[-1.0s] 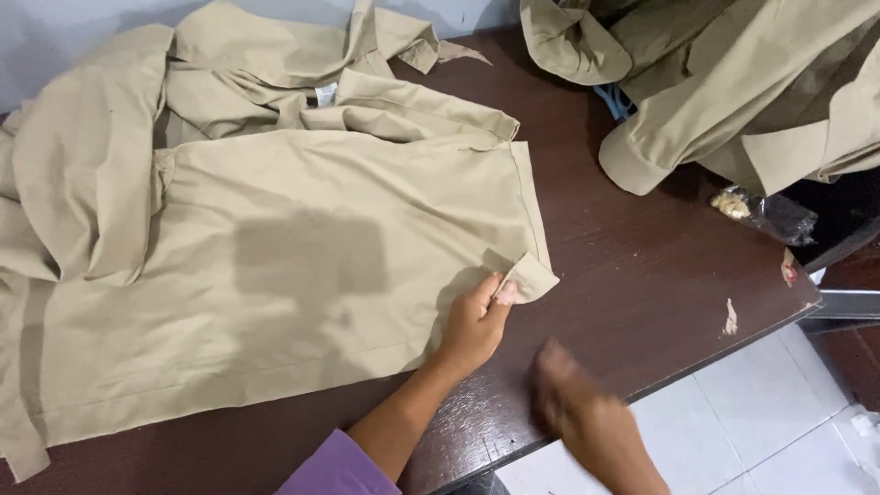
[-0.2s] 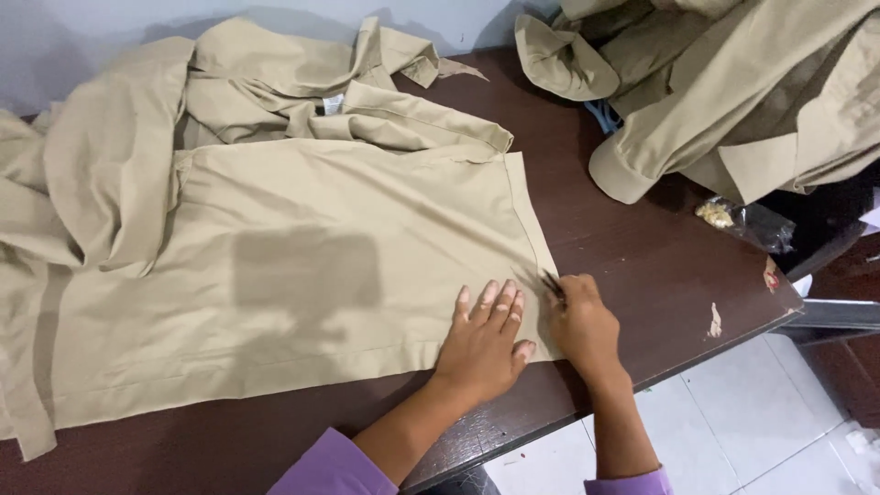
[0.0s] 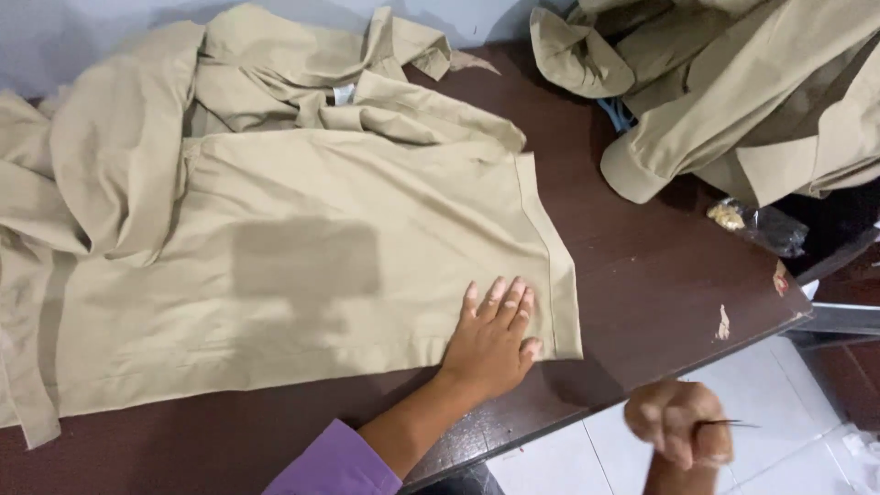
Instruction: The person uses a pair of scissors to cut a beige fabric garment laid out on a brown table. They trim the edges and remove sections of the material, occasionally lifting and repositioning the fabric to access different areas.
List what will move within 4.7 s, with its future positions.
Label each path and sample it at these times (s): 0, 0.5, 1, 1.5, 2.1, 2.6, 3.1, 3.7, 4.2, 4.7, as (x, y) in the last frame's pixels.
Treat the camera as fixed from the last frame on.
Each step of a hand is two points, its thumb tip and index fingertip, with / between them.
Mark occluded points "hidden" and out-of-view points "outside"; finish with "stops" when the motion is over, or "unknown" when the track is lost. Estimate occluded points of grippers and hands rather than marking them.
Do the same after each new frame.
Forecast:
beige shirt: (272, 237) (284, 234) (287, 230) stops
small black thread scissors: (718, 424) (593, 369) (612, 362) (582, 366) (578, 363) (564, 334) (608, 342) (584, 336) (574, 364) (573, 361)
left hand: (538, 342)/(531, 292) (534, 344)/(549, 312) (548, 353)/(547, 348) (549, 346)/(543, 344) (545, 340)/(543, 339) (532, 321)/(542, 314) (546, 348)/(549, 343) (530, 345)/(540, 323) stops
right hand: (691, 419)/(703, 439) (574, 364)/(576, 347) (586, 357)/(581, 355) (580, 374)/(583, 382) (577, 376)/(581, 385) (560, 346)/(572, 337) (590, 332)/(589, 343) (569, 334)/(571, 334) (574, 377)/(585, 396) (575, 371)/(589, 395)

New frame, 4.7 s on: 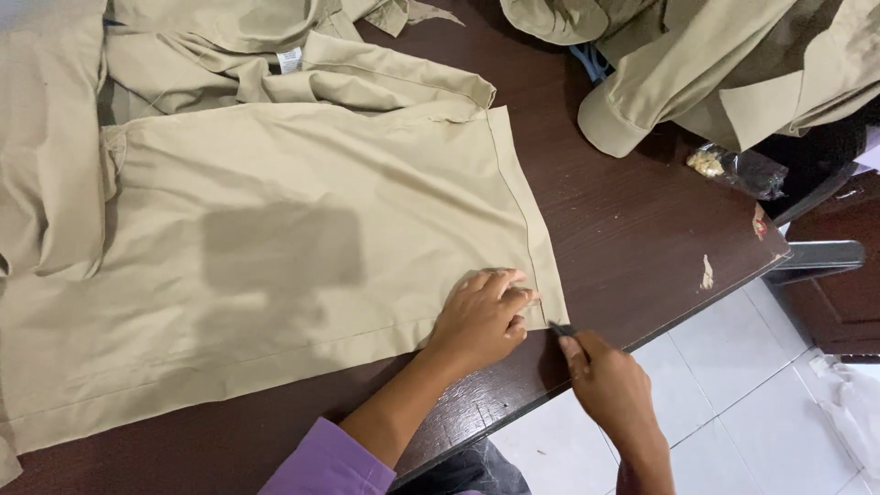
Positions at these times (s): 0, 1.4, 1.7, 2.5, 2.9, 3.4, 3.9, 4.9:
beige shirt: (242, 217) (232, 261) (208, 254) (175, 252) (208, 246) (208, 238) (219, 230) (219, 233)
small black thread scissors: (564, 333) (606, 186) (557, 207) (238, 342) (253, 329) (264, 320) (254, 312) (250, 322)
left hand: (518, 323)/(533, 299) (109, 427)/(106, 415) (110, 379)/(106, 363) (40, 392)/(118, 318) (149, 375)/(168, 314) (141, 370)/(177, 302) (186, 351)/(187, 310) (179, 343)/(203, 340)
right hand: (567, 343)/(582, 365) (582, 183)/(574, 175) (410, 286)/(380, 256) (209, 378)/(219, 378) (214, 354)/(222, 354) (226, 345)/(240, 339) (223, 343)/(226, 334) (230, 354)/(235, 359)

